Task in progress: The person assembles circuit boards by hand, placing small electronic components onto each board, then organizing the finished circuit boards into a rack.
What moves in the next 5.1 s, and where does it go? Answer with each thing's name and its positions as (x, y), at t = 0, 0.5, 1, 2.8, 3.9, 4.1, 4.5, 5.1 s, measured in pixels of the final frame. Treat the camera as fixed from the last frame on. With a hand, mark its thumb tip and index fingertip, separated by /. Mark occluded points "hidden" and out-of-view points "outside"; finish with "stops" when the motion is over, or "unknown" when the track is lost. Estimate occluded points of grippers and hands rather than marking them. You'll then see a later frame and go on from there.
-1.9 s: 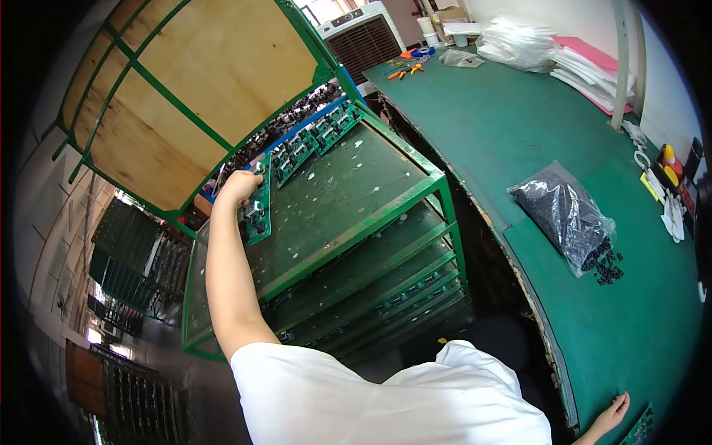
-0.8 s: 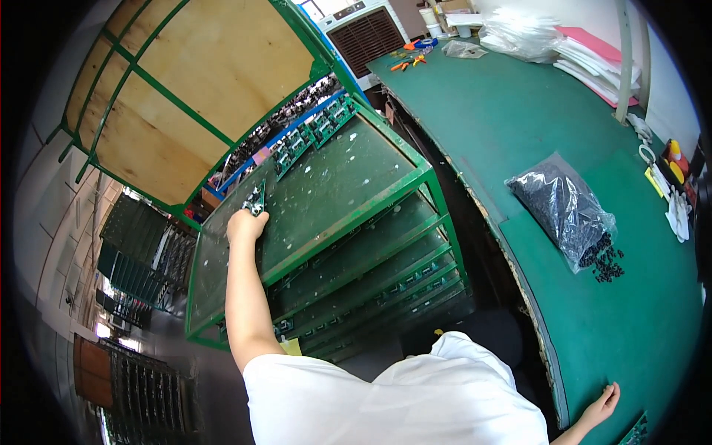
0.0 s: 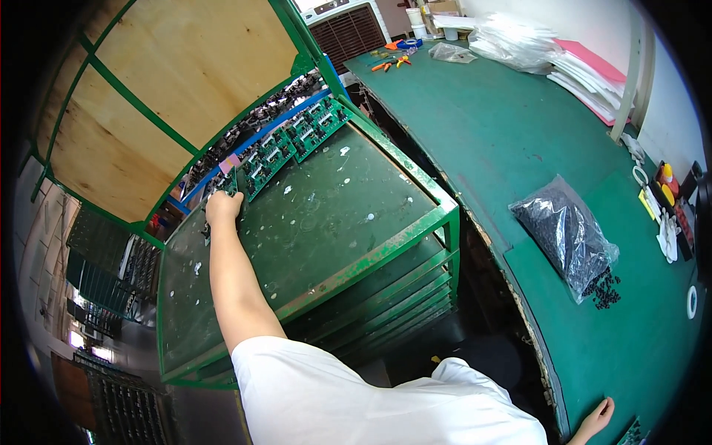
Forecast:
left hand: (239, 195)/(224, 200) (242, 191)/(227, 196) (239, 187)/(221, 190) (418, 88)/(427, 67) (583, 294)/(580, 289) (587, 302)/(587, 299) (580, 331)/(581, 329) (581, 335)/(583, 334)
right hand: (606, 402)/(609, 399) (606, 403)/(608, 401) (605, 404)/(607, 401) (608, 440)/outside (568, 405)/(582, 390) (580, 402)/(595, 387) (619, 326)/(620, 323) (601, 307)/(599, 308)

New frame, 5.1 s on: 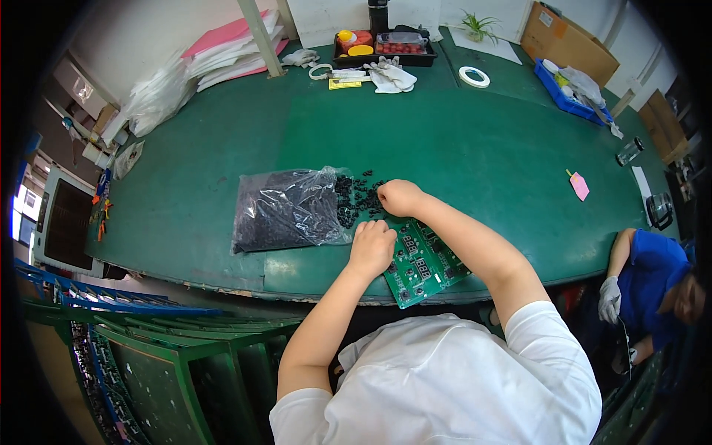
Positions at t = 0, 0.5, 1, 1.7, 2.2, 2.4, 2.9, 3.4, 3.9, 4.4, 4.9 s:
small black button cap: hidden (397, 191) (397, 191) (392, 177) (414, 203) (411, 224) hidden hidden hidden hidden hidden
left hand: (392, 243)/(391, 241) (369, 215)/(365, 214) (381, 222)/(379, 219) (395, 238)/(395, 235) (359, 220)/(359, 213) (355, 217)/(357, 217) (359, 216)/(359, 216) (403, 262)/(399, 260) (400, 261)/(396, 262) (369, 219)/(366, 217) (372, 213)/(368, 211)
right hand: (384, 201)/(385, 202) (410, 220)/(411, 220) (410, 225)/(410, 226) (393, 180)/(395, 179) (420, 204)/(414, 204) (420, 226)/(414, 227) (422, 237)/(416, 239) (416, 237)/(415, 238) (415, 233)/(419, 234) (392, 211)/(395, 209) (422, 239)/(421, 239)

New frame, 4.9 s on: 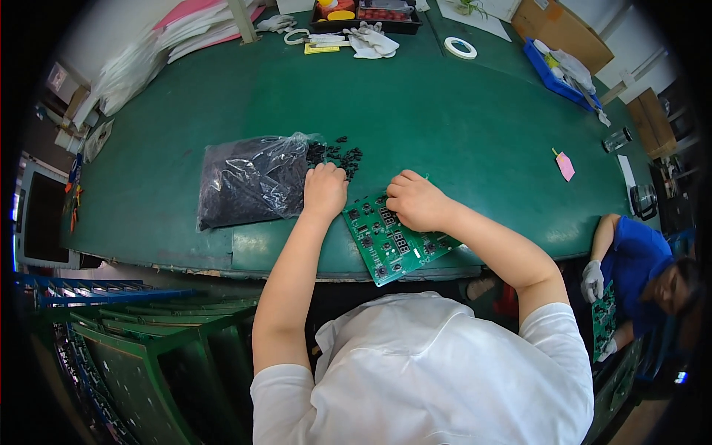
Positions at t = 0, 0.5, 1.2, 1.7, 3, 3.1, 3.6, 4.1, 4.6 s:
left hand: (345, 183)/(341, 181) (336, 184)/(335, 183) (381, 234)/(380, 230) (382, 232)/(381, 229) (352, 200)/(356, 196) (353, 202)/(354, 199) (347, 192)/(347, 188) (385, 253)/(381, 253) (385, 256)/(379, 257)
right hand: (399, 211)/(398, 210) (399, 216)/(400, 215) (403, 194)/(403, 192) (350, 180)/(357, 177) (382, 205)/(388, 206) (372, 194)/(376, 194) (360, 190)/(361, 190) (401, 148)/(404, 151) (460, 163)/(464, 163)

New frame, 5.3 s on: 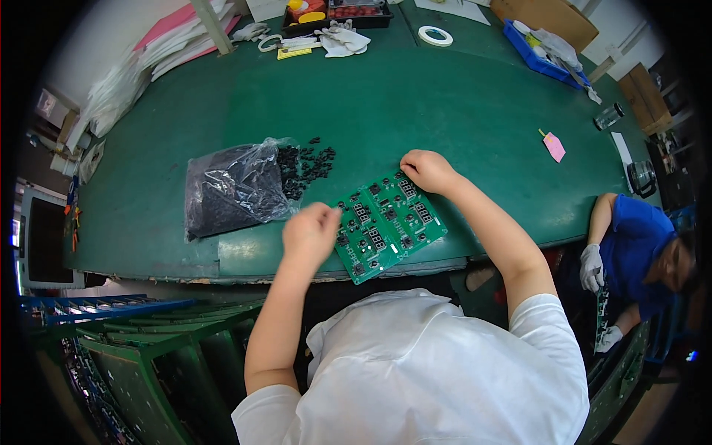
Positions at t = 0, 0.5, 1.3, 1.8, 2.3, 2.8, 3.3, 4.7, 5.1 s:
left hand: (338, 212)/(330, 219) (306, 186)/(302, 187) (368, 189)/(368, 186) (387, 187)/(381, 186) (384, 189)/(380, 188) (332, 147)/(326, 145) (339, 167)/(337, 165) (397, 211)/(390, 211) (328, 168)/(325, 167)
right hand: (404, 169)/(405, 169) (405, 170)/(406, 170) (339, 163)/(338, 162) (396, 173)/(396, 172) (391, 181)/(392, 180) (395, 183)/(395, 184) (355, 141)/(352, 135) (402, 205)/(402, 202) (406, 203)/(405, 202)

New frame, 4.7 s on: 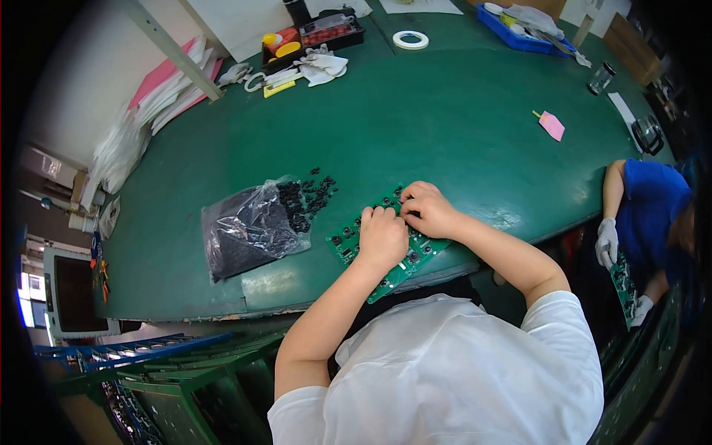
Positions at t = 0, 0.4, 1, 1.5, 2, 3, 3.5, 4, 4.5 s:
left hand: (403, 225)/(397, 226) (332, 195)/(329, 193) (363, 226)/(362, 223) (398, 197)/(397, 197) (407, 194)/(405, 194) (400, 202)/(404, 197) (397, 205)/(408, 201) (300, 200)/(304, 194) (326, 208)/(323, 202)
right hand: (407, 219)/(407, 216) (410, 216)/(410, 215) (342, 188)/(342, 185) (420, 183)/(418, 181) (424, 198)/(423, 198) (421, 196)/(421, 199) (419, 199)/(420, 200) (416, 205)/(415, 203) (411, 194)/(411, 194)

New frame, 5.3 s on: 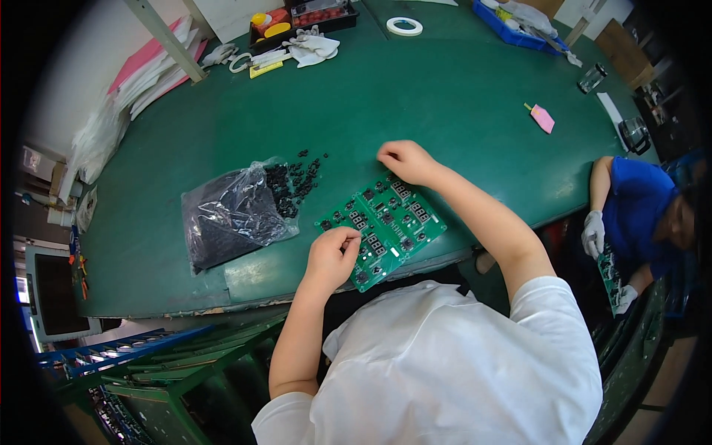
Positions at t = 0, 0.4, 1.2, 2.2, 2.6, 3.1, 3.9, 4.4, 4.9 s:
small black button cap: (326, 155) (326, 155) (326, 155) (397, 225) hidden hidden hidden hidden hidden
left hand: (357, 240)/(356, 235) (357, 225)/(354, 226) (369, 256)/(367, 253) (324, 197)/(324, 198) (320, 182)/(318, 181) (357, 184)/(359, 180) (412, 224)/(409, 222) (399, 229)/(410, 218) (301, 198)/(295, 198)
right hand: (381, 159)/(382, 161) (412, 193)/(412, 192) (377, 164)/(375, 161) (412, 223)/(409, 220) (412, 223)/(411, 220) (412, 228)/(410, 223) (437, 192)/(435, 191) (327, 160)/(321, 157) (354, 165)/(353, 161)

